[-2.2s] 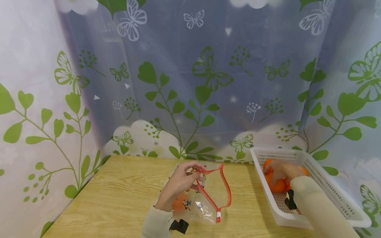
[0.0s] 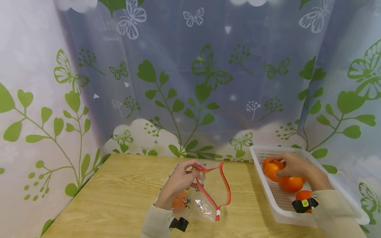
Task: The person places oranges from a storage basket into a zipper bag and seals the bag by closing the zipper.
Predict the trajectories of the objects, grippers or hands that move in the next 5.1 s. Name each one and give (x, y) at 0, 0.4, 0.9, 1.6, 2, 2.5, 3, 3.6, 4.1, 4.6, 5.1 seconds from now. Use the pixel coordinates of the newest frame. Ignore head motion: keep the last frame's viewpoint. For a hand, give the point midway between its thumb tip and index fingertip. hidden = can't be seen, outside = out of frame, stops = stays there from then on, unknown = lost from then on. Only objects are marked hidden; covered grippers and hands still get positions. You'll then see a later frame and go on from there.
orange: (274, 171) (272, 170) (266, 169) (256, 173) (253, 176) (250, 180) (249, 181) (247, 181) (238, 184) (232, 187) (226, 191)
right hand: (268, 167) (264, 168) (257, 166) (249, 170) (245, 173) (243, 176) (243, 177) (242, 177) (233, 181) (227, 184) (223, 188)

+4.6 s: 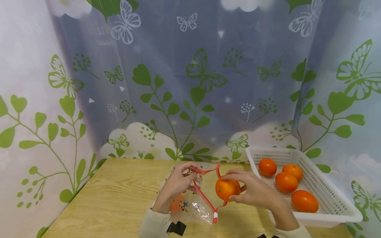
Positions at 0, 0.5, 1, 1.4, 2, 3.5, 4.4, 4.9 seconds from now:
orange: (227, 188) (222, 193) (221, 196) (216, 199) (186, 202) (185, 206) stops
right hand: (223, 186) (219, 189) (217, 192) (218, 189) (218, 189) (228, 184) (242, 183) (254, 181)

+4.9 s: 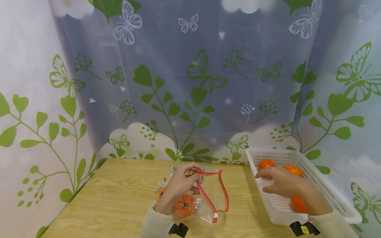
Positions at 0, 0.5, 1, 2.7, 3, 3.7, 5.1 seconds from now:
orange: (304, 202) (304, 202) (304, 202) hidden hidden (293, 189) (266, 177)
right hand: (254, 182) (268, 184) (280, 184) unknown

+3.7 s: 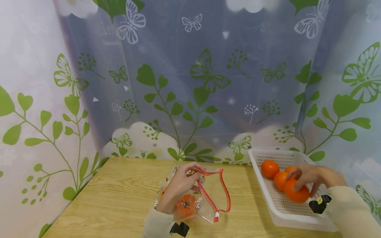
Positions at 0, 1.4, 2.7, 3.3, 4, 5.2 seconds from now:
orange: (296, 190) (269, 178) (246, 186) (242, 186) (240, 186) (233, 186)
right hand: (285, 181) (262, 172) (242, 181) (237, 181) (235, 182) (229, 184)

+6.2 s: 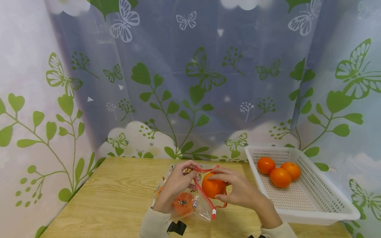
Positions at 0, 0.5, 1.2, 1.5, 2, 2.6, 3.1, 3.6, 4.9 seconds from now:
orange: (214, 186) (213, 188) (211, 193) (204, 194) (202, 195) stops
right hand: (211, 184) (211, 188) (210, 189) (211, 186) (213, 185) (214, 185) (220, 181) (226, 177) (243, 170)

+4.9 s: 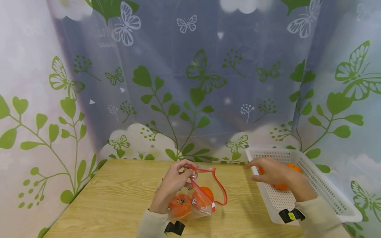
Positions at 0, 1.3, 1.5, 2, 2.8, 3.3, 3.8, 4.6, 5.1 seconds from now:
right hand: (244, 171) (266, 172) (267, 171) (270, 170) (273, 174) (273, 174) (274, 176) stops

